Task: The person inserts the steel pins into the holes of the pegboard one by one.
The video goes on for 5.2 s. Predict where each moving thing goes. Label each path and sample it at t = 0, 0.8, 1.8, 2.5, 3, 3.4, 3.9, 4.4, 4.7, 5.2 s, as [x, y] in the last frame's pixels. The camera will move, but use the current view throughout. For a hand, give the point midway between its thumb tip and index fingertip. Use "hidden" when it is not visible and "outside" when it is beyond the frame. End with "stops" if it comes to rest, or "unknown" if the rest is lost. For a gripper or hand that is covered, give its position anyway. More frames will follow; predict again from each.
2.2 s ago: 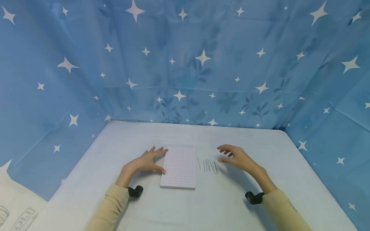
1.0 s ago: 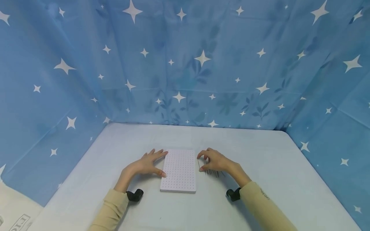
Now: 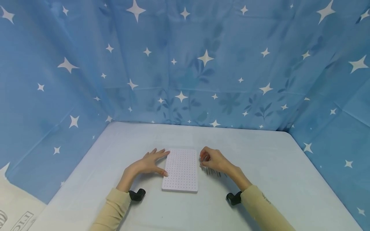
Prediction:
thin steel pin: [201, 161] [199, 155] [192, 149] [189, 151] stops
right hand: [204, 161] [201, 155] [195, 150] [191, 152] [190, 154] [191, 154] [198, 156] [204, 162] [206, 164] [209, 167]

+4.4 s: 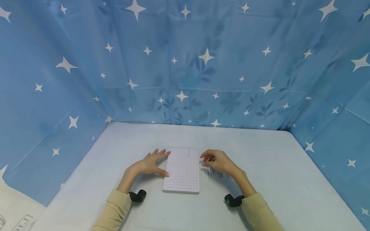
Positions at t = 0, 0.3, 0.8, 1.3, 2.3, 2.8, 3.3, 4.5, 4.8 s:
thin steel pin: [208, 169] [208, 169] [208, 169] [207, 167] [207, 168] [208, 166] [207, 165] [203, 157] [203, 155]
right hand: [205, 162] [207, 164] [210, 167] [210, 169] [211, 170] [210, 168] [210, 165] [206, 157] [205, 156]

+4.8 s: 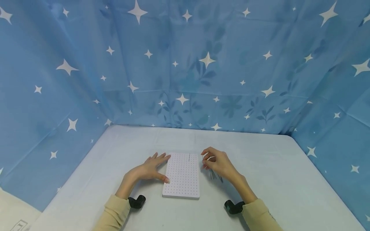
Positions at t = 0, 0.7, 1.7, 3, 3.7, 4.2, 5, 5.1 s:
thin steel pin: [204, 159] [194, 156] [189, 159] stops
right hand: [206, 160] [197, 156] [192, 158] [203, 163] [212, 167] [214, 170] [213, 173] [213, 174]

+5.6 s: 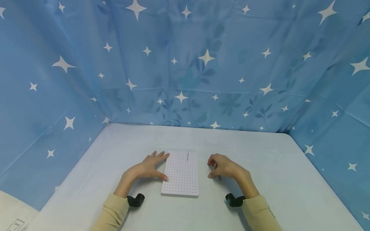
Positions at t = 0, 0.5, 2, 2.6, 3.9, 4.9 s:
thin steel pin: [209, 169] [209, 166] [198, 156] [192, 158] [187, 160] [188, 160]
right hand: [212, 172] [212, 168] [200, 157] [196, 158] [191, 160] [208, 163]

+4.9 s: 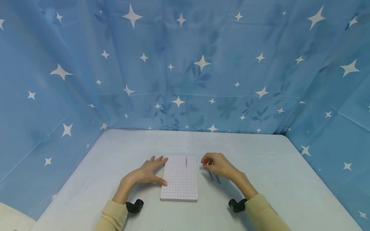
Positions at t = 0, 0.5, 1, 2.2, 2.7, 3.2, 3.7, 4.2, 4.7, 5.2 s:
thin steel pin: [210, 175] [210, 175] [210, 173] [210, 172] [208, 170] [203, 164] [198, 161] [191, 160] [188, 161] [186, 163]
right hand: [206, 167] [213, 171] [212, 175] [213, 174] [212, 171] [205, 165] [200, 162] [194, 161] [191, 161] [190, 164]

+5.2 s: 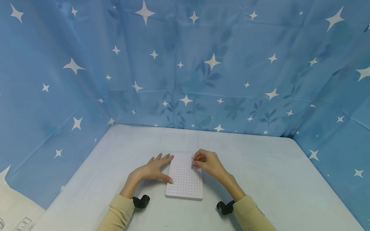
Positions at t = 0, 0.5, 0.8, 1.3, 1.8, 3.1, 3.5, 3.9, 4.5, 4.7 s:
right hand: [196, 163] [195, 164] [194, 165] [197, 166] [204, 166] [218, 173] stops

